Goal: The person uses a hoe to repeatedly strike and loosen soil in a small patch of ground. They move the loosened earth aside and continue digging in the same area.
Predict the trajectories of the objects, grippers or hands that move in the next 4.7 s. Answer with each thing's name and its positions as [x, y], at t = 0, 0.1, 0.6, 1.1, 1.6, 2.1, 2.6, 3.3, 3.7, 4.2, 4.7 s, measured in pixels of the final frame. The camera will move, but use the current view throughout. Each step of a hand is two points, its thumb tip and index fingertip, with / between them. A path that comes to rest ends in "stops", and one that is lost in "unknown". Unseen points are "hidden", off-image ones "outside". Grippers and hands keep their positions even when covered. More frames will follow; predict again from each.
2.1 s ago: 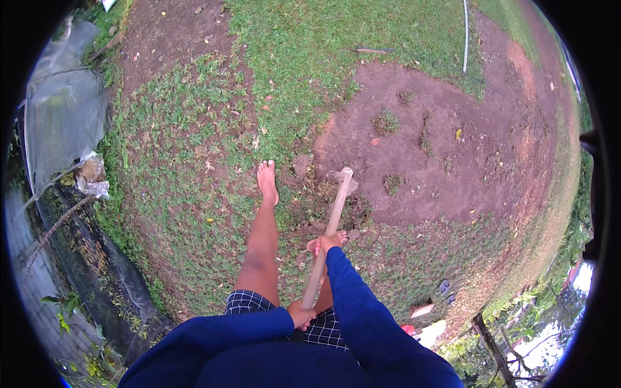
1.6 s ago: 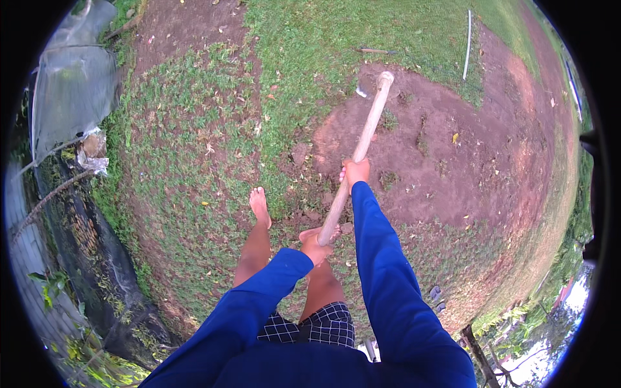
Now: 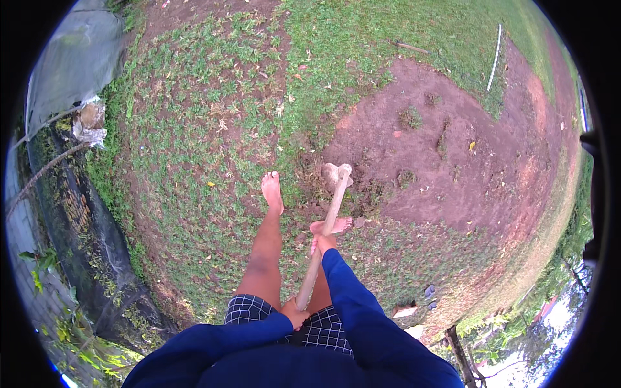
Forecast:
hoe with long wooden handle: [328, 225] [332, 236] [363, 176] [357, 205] [364, 234] [357, 191] [397, 191] [407, 235] [370, 192] [374, 200] [367, 201]
left hand: [307, 304]/[307, 297] [306, 319]/[307, 315] [337, 265]/[337, 265] [358, 290]/[359, 291] [364, 295]/[370, 298] [378, 264]/[382, 267] [388, 281]/[393, 281] [416, 320]/[413, 320] [334, 264]/[332, 256] [344, 282]/[340, 279] [325, 283]/[321, 280]
right hand: [315, 234]/[316, 236] [318, 247]/[319, 249] [348, 187]/[353, 187] [347, 222]/[352, 220] [361, 251]/[366, 247] [355, 209]/[358, 206] [385, 219]/[390, 213] [401, 247]/[405, 243] [355, 200]/[358, 201] [359, 205]/[359, 208] [348, 209]/[354, 210]

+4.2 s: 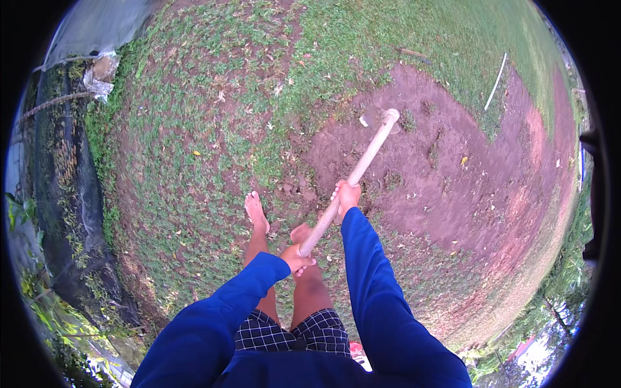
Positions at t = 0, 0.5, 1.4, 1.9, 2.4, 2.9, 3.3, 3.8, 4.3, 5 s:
hoe with long wooden handle: [356, 175] [349, 174] [314, 171] [341, 180] [280, 176] [270, 179] [314, 185] [265, 183] [271, 171] [248, 185]
left hand: [313, 262]/[309, 258] [291, 260]/[288, 255] [262, 249]/[260, 245] [256, 250]/[259, 240] [223, 246]/[223, 238] [220, 246]/[219, 241] [225, 251]/[229, 241] [199, 257]/[203, 251] [221, 235]/[224, 226] [200, 260]/[198, 251]
right hand: [340, 181]/[340, 184] [328, 183]/[334, 185] [301, 176]/[299, 179] [319, 183]/[322, 185] [266, 181]/[265, 183] [262, 184]/[261, 186] [289, 189]/[291, 192] [249, 191]/[248, 195] [263, 177]/[262, 179] [236, 195]/[235, 197]

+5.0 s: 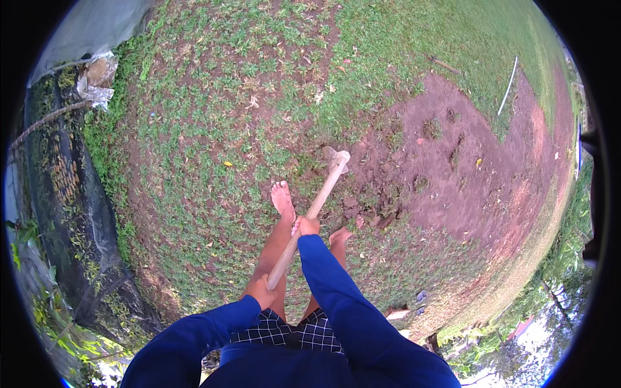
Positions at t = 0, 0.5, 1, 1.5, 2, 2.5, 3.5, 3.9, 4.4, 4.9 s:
hoe with long wooden handle: [314, 210] [373, 182] [374, 209] [327, 226] [334, 199] [367, 196] [354, 185] [354, 253] [434, 239] [450, 251]
left hand: [276, 290]/[270, 280] [317, 259]/[315, 254] [320, 297]/[317, 288] [320, 319]/[318, 316] [330, 287]/[328, 286] [346, 293]/[342, 289] [359, 281]/[354, 278] [384, 329]/[380, 329] [382, 321]/[379, 309] [409, 333]/[408, 320]
right hand: [298, 217]/[298, 220] [356, 188]/[357, 190] [352, 223]/[358, 221] [317, 240]/[318, 242] [326, 213]/[329, 215] [350, 208]/[354, 209] [344, 202]/[349, 201] [350, 267]/[352, 267] [414, 255]/[418, 252] [434, 255]/[436, 254]

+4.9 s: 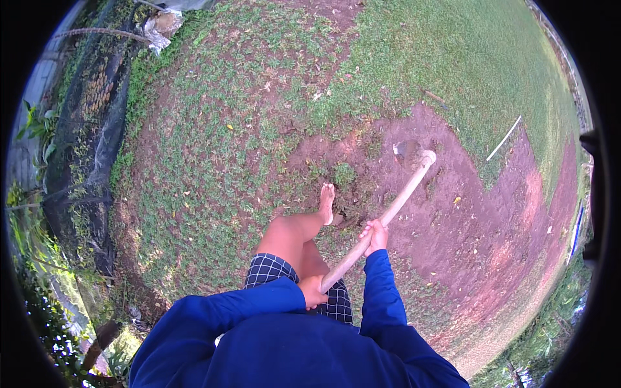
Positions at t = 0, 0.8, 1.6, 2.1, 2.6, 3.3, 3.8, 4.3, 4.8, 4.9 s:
hoe with long wooden handle: [387, 216] [367, 185] [329, 176] [307, 169] [305, 170] [310, 168] [326, 182] [357, 204] [332, 201] [356, 207]
left hand: [327, 298]/[330, 285] [336, 281]/[333, 272] [364, 252]/[358, 253] [370, 221]/[367, 225] [368, 225]/[364, 226] [373, 229]/[371, 230] [400, 241]/[397, 242] [424, 254]/[420, 255] [398, 234]/[396, 237] [423, 244]/[422, 248]
right hand: [371, 221]/[374, 223] [357, 190]/[360, 191] [328, 189]/[330, 192] [313, 182]/[316, 179] [310, 180]/[313, 181] [318, 183]/[320, 181] [336, 201]/[339, 197] [366, 215]/[368, 214] [344, 208]/[347, 208] [366, 216]/[367, 216]

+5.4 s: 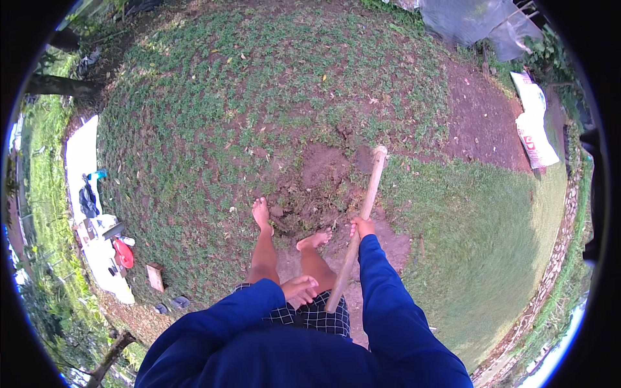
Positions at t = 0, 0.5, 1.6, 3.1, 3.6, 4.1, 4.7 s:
hoe with long wooden handle: [365, 215] [385, 285] [318, 243] [337, 246] [351, 245] [342, 298] [374, 252]
left hand: [309, 283]/[310, 284] [227, 319]/[226, 318] [329, 295]/[333, 293] [349, 309]/[345, 304] [351, 304]/[346, 300] [335, 361]/[330, 357] [369, 306]/[363, 302]
right hand: [354, 221]/[355, 223] [378, 288]/[378, 291] [312, 229]/[311, 233] [335, 262]/[339, 258] [348, 256]/[359, 249] [336, 298]/[339, 297] [367, 258]/[380, 247]

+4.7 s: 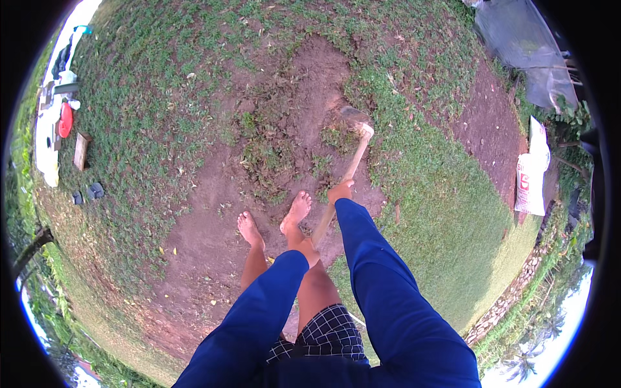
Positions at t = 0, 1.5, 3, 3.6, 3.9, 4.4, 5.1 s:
hoe with long wooden handle: [347, 178] [305, 274] [288, 170] [264, 243] [329, 235] [401, 229] [445, 211]
left hand: [317, 254]/[310, 245] [242, 307]/[243, 299] [281, 253]/[275, 248] [213, 337]/[208, 326] [243, 316]/[240, 302] [407, 272]/[399, 270] [507, 193]/[497, 189]
right hand: [333, 189]/[354, 180] [282, 269]/[294, 272] [278, 196]/[291, 187] [252, 243]/[254, 244] [332, 212]/[332, 215] [374, 212]/[373, 213] [416, 190]/[411, 191]

